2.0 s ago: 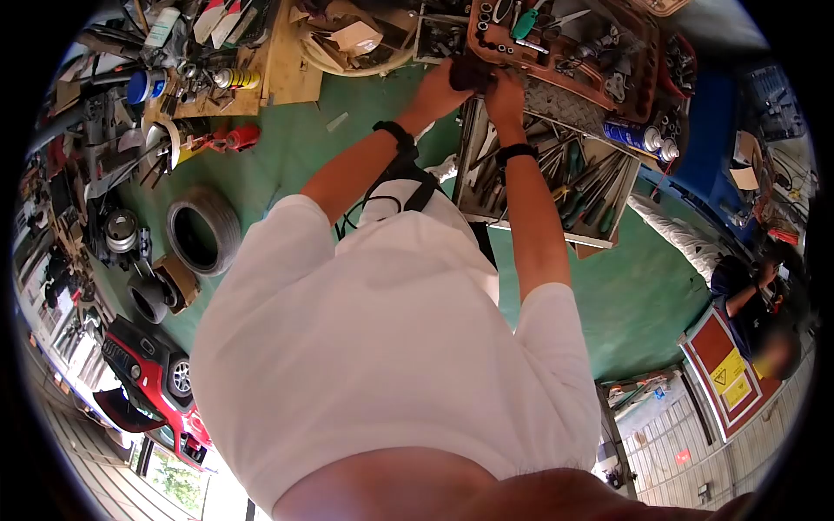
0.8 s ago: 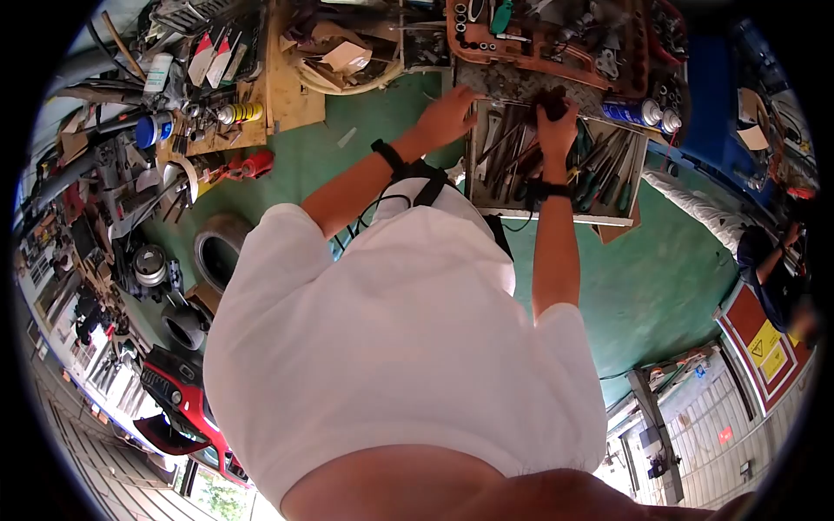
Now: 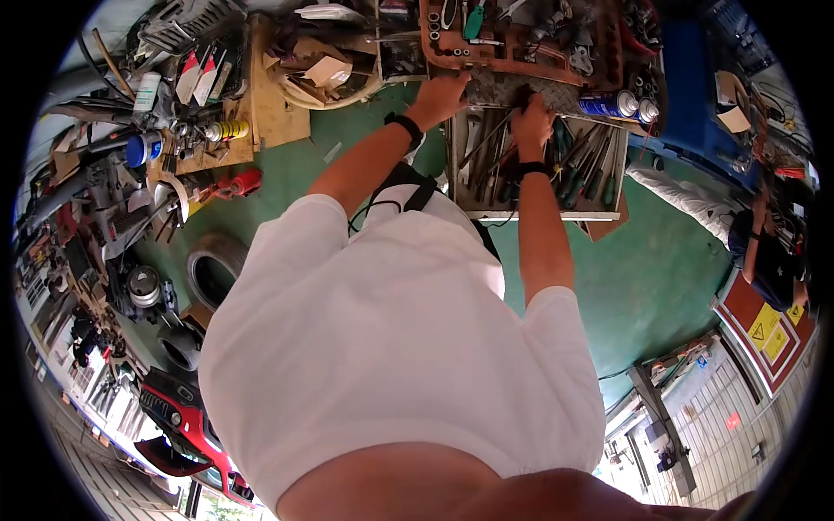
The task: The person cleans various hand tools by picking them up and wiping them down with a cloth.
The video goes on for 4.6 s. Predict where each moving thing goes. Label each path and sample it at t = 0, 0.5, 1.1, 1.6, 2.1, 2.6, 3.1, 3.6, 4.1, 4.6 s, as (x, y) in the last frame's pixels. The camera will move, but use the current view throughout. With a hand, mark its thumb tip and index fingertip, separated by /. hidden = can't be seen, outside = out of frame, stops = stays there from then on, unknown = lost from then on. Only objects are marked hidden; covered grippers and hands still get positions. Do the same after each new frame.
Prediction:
dark maroon cloth: (523, 99) (515, 116) (474, 99) (506, 156) (516, 240) (518, 222) (465, 167) (416, 151) (438, 149) (442, 155)
small gray metal part: (469, 85) (465, 92) (414, 99) (417, 102) hidden hidden hidden hidden hidden hidden
left hand: (466, 101)/(465, 77) (462, 105)/(459, 79) (425, 114)/(415, 91) (426, 112)/(419, 89) (458, 104)/(450, 82) (460, 103)/(457, 77) (457, 183)/(470, 148) (406, 159)/(407, 135) (423, 157)/(438, 136) (425, 166)/(443, 148)
right hand: (519, 108)/(533, 97) (512, 129)/(521, 121) (472, 115)/(481, 99) (506, 167)/(514, 158) (520, 232)/(532, 233) (524, 218)/(539, 215) (485, 152)/(473, 152) (466, 151)/(479, 155) (487, 153)/(488, 155) (490, 177)/(497, 178)

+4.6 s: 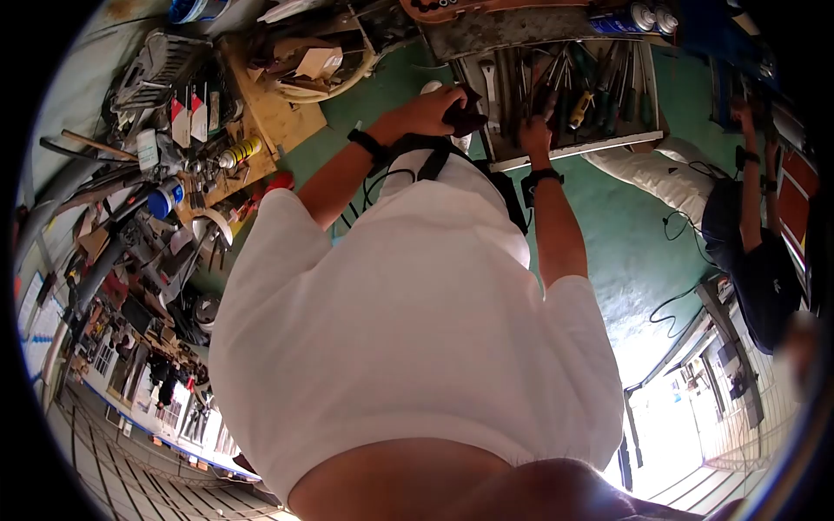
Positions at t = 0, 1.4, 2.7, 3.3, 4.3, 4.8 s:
dark maroon cloth: (464, 115) (441, 188) (476, 225) (392, 220) (385, 209) (342, 194)
flat silver forked pry tool: (491, 95) (495, 116) (506, 247) (419, 274) (413, 266) (414, 242)
left hand: (450, 130)/(462, 107) (445, 207)/(424, 165) (469, 234)/(479, 210) (395, 230)/(389, 207) (374, 218)/(387, 203) (347, 206)/(330, 178)
right hand: (521, 121)/(528, 119) (495, 110)/(491, 96) (527, 225)/(523, 210) (466, 247)/(460, 228) (460, 253)/(447, 236) (466, 238)/(456, 215)

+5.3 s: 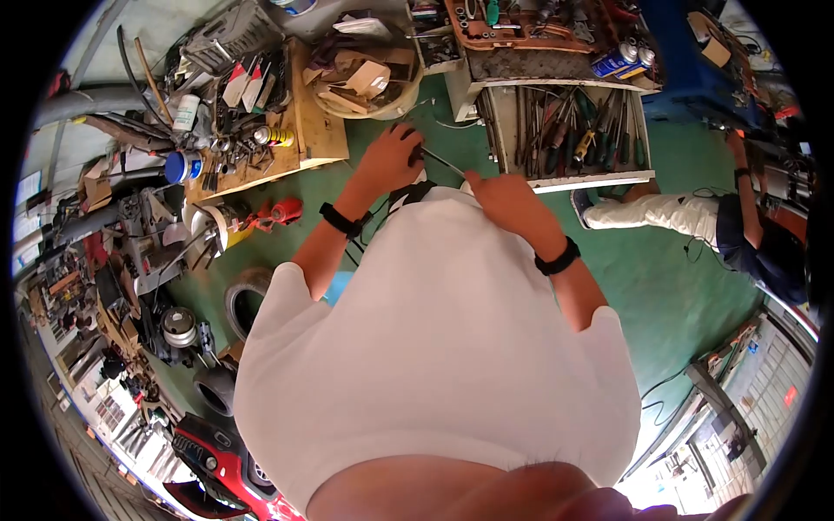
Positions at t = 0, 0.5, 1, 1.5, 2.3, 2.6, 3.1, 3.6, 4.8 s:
dark maroon cloth: (414, 150) (419, 120) (415, 100) (437, 124) (435, 113) (457, 121) (467, 82) (461, 92) (467, 108)
flat silver forked pry tool: (444, 163) (440, 115) (438, 100) (397, 96) hidden hidden (433, 93) (499, 55) (446, 86)
left hand: (416, 162)/(423, 143) (384, 87)/(414, 86) (373, 79)/(402, 63) (430, 141)/(434, 98) (448, 126)/(449, 102) (458, 161)/(462, 108) (444, 116)/(447, 72) (443, 86)/(447, 80) (421, 111)/(439, 98)
right hand: (490, 196)/(471, 174) (464, 161)/(461, 142) (459, 138)/(454, 125) (470, 153)/(457, 135) (415, 118)/(445, 84) (441, 115)/(462, 104) (472, 62)/(487, 64) (463, 73)/(472, 59) (463, 119)/(467, 107)

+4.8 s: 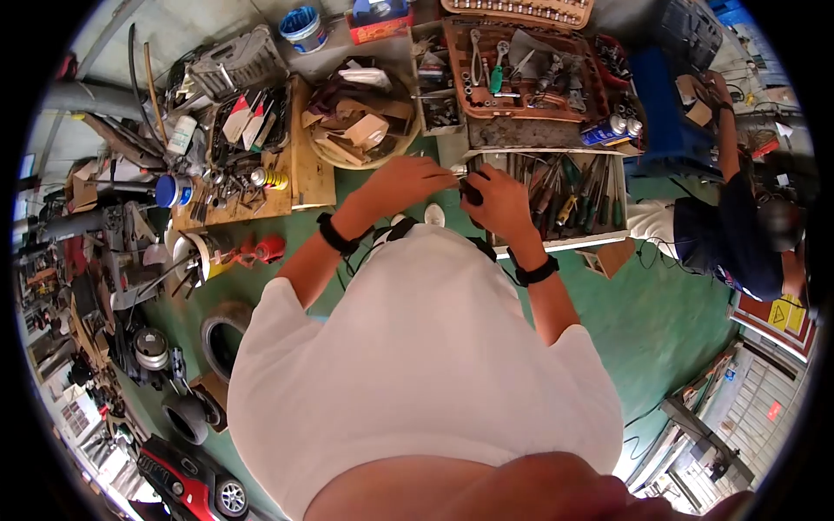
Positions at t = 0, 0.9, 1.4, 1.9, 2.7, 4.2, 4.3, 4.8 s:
dark maroon cloth: (472, 190) (527, 224) (500, 202) (503, 210) (503, 217) (542, 215) (540, 214) (539, 231)
flat silver forked pry tool: (457, 171) (489, 179) (485, 181) (488, 205) (496, 203) (546, 203) (543, 203) hidden
left hand: (432, 192)/(450, 182) (458, 178)/(471, 172) (474, 188)/(486, 183) (469, 189)/(480, 183) (485, 200)/(503, 195) (536, 199)/(552, 193) (537, 199)/(551, 194) (525, 221)/(525, 213)
right hand: (467, 200)/(472, 189) (524, 229)/(531, 218) (492, 204)/(510, 174) (501, 219)/(508, 205) (496, 219)/(507, 200) (533, 216)/(547, 206) (530, 217)/(545, 207) (533, 239)/(550, 221)

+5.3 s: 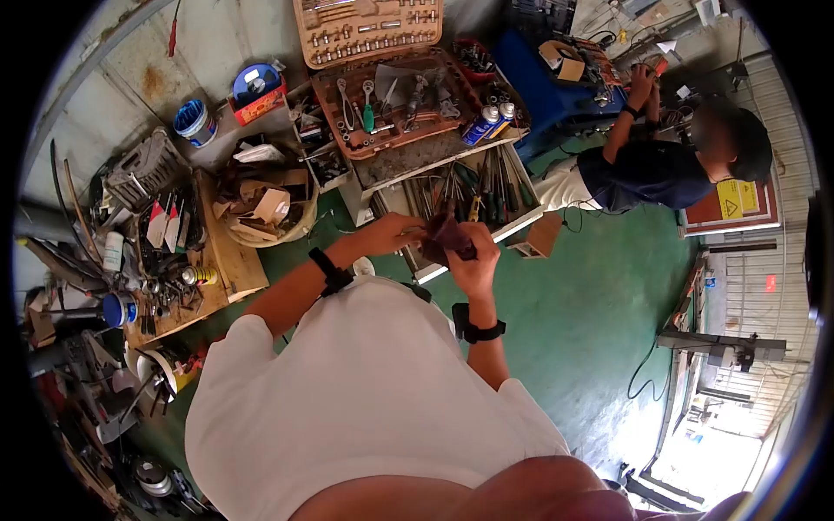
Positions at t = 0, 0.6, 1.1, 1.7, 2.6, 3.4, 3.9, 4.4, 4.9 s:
dark maroon cloth: (446, 240) (455, 244) (443, 254) (411, 231) (438, 238) (418, 247) (434, 246) (436, 258) (423, 270)
flat silver forked pry tool: hidden (431, 233) (422, 236) hidden hidden (400, 213) (400, 214) (426, 242) (424, 231)
left hand: (423, 236)/(423, 236) (419, 233)/(415, 229) (408, 239)/(403, 236) (394, 226)/(384, 225) (417, 234)/(408, 234) (407, 229)/(409, 220) (392, 223)/(406, 211) (419, 248)/(428, 240) (425, 246)/(425, 234)
right hand: (448, 246)/(458, 229) (457, 249)/(465, 245) (452, 263)/(455, 247) (406, 243)/(413, 218) (435, 244)/(442, 232) (414, 246)/(424, 237) (430, 248)/(440, 242) (424, 262)/(434, 249) (426, 260)/(432, 226)

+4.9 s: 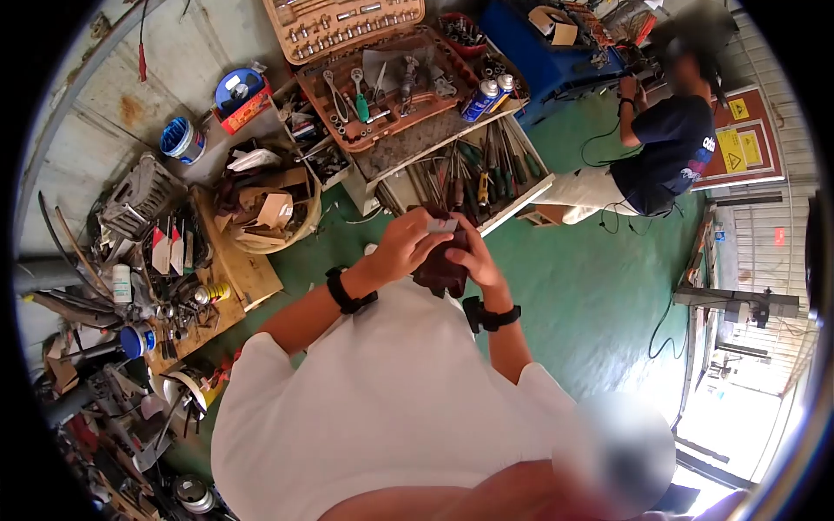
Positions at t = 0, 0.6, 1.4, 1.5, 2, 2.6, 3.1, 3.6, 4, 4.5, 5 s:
dark maroon cloth: (443, 263) (434, 241) (395, 219) (395, 219) (400, 217) (447, 207) (436, 207) (450, 191) (461, 200) (423, 226) (431, 244)
flat silver forked pry tool: (442, 227) (420, 194) hidden hidden hidden (409, 203) (451, 173) (418, 195) (418, 200) (400, 207) (397, 201)
left hand: (444, 241)/(443, 230) (428, 214)/(425, 204) (379, 226)/(374, 228) (378, 230)/(374, 228) (390, 225)/(389, 218) (383, 218)/(382, 212) (428, 196)/(424, 185) (411, 210)/(405, 204) (397, 216)/(391, 211) (404, 217)/(399, 225) (401, 202)/(397, 218)
right hand: (445, 253)/(447, 216) (430, 243)/(441, 233) (403, 234)/(395, 207) (406, 234)/(398, 211) (411, 227)/(411, 211) (448, 214)/(455, 198) (448, 197)/(441, 181) (444, 190)/(453, 175) (461, 214)/(465, 196) (422, 231)/(424, 216) (430, 227)/(432, 224)

